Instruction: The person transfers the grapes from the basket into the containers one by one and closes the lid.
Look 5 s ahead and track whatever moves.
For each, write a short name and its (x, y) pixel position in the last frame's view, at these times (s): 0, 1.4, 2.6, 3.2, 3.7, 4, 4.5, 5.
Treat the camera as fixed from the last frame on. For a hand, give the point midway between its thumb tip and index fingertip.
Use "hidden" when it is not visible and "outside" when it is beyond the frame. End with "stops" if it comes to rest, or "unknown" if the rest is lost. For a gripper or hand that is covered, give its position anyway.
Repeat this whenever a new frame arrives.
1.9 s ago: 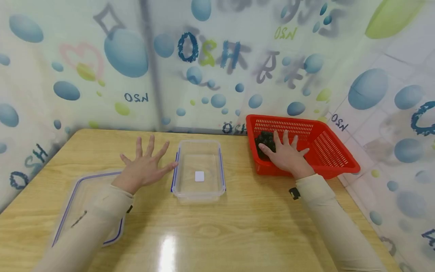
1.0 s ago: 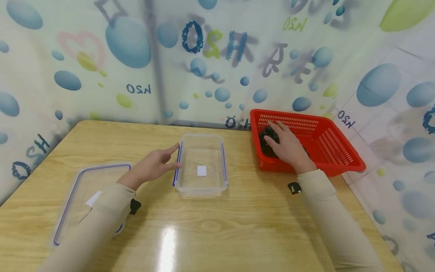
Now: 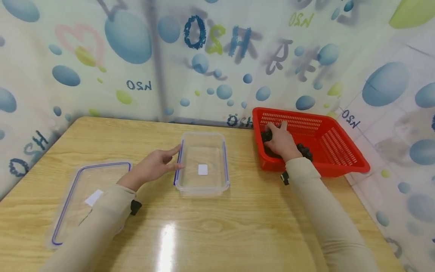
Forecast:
bunch of dark grapes: (271, 141) (207, 129) (202, 145) (203, 147) (207, 144) stops
bunch of dark grapes: (303, 152) (303, 152) (303, 152) (303, 152) (303, 152) (303, 152) (283, 142) (285, 143)
right hand: (262, 137) (216, 129) (204, 140) (206, 140) (255, 126) (285, 142) (282, 150) (287, 152)

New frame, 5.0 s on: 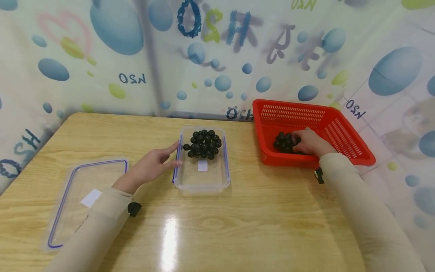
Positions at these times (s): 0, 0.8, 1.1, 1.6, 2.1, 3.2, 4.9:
bunch of dark grapes: (290, 143) (267, 116) (240, 125) (212, 145) (202, 159) (199, 164) (196, 165)
right hand: (289, 146) (273, 114) (246, 122) (215, 140) (204, 152) (190, 163) (188, 167)

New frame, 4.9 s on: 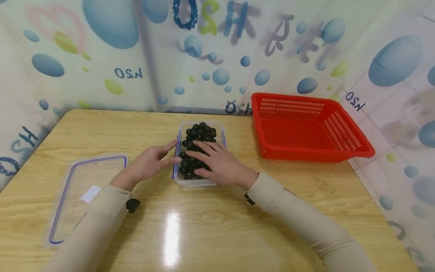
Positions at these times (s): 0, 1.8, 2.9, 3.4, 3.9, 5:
clear plastic lid with blue seal: (89, 197) (88, 192) (204, 142) (200, 144) (202, 138) (203, 133)
left hand: (176, 148) (44, 192) (173, 138) (170, 140) (172, 134) (174, 125)
right hand: (187, 162) (123, 186) (227, 135) (223, 137) (226, 130) (230, 126)

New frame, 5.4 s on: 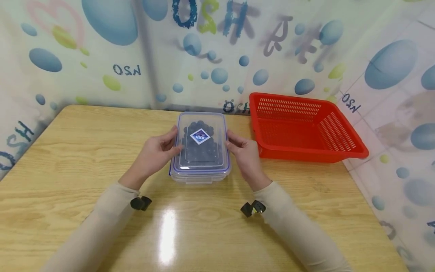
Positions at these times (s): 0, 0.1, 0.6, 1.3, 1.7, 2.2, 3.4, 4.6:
left hand: (176, 137) (176, 138) (176, 139) (175, 145) (176, 147) (175, 147) (175, 145) (173, 149)
right hand: (222, 136) (222, 137) (218, 140) (216, 142) (217, 144) (216, 144) (219, 141) (216, 144)

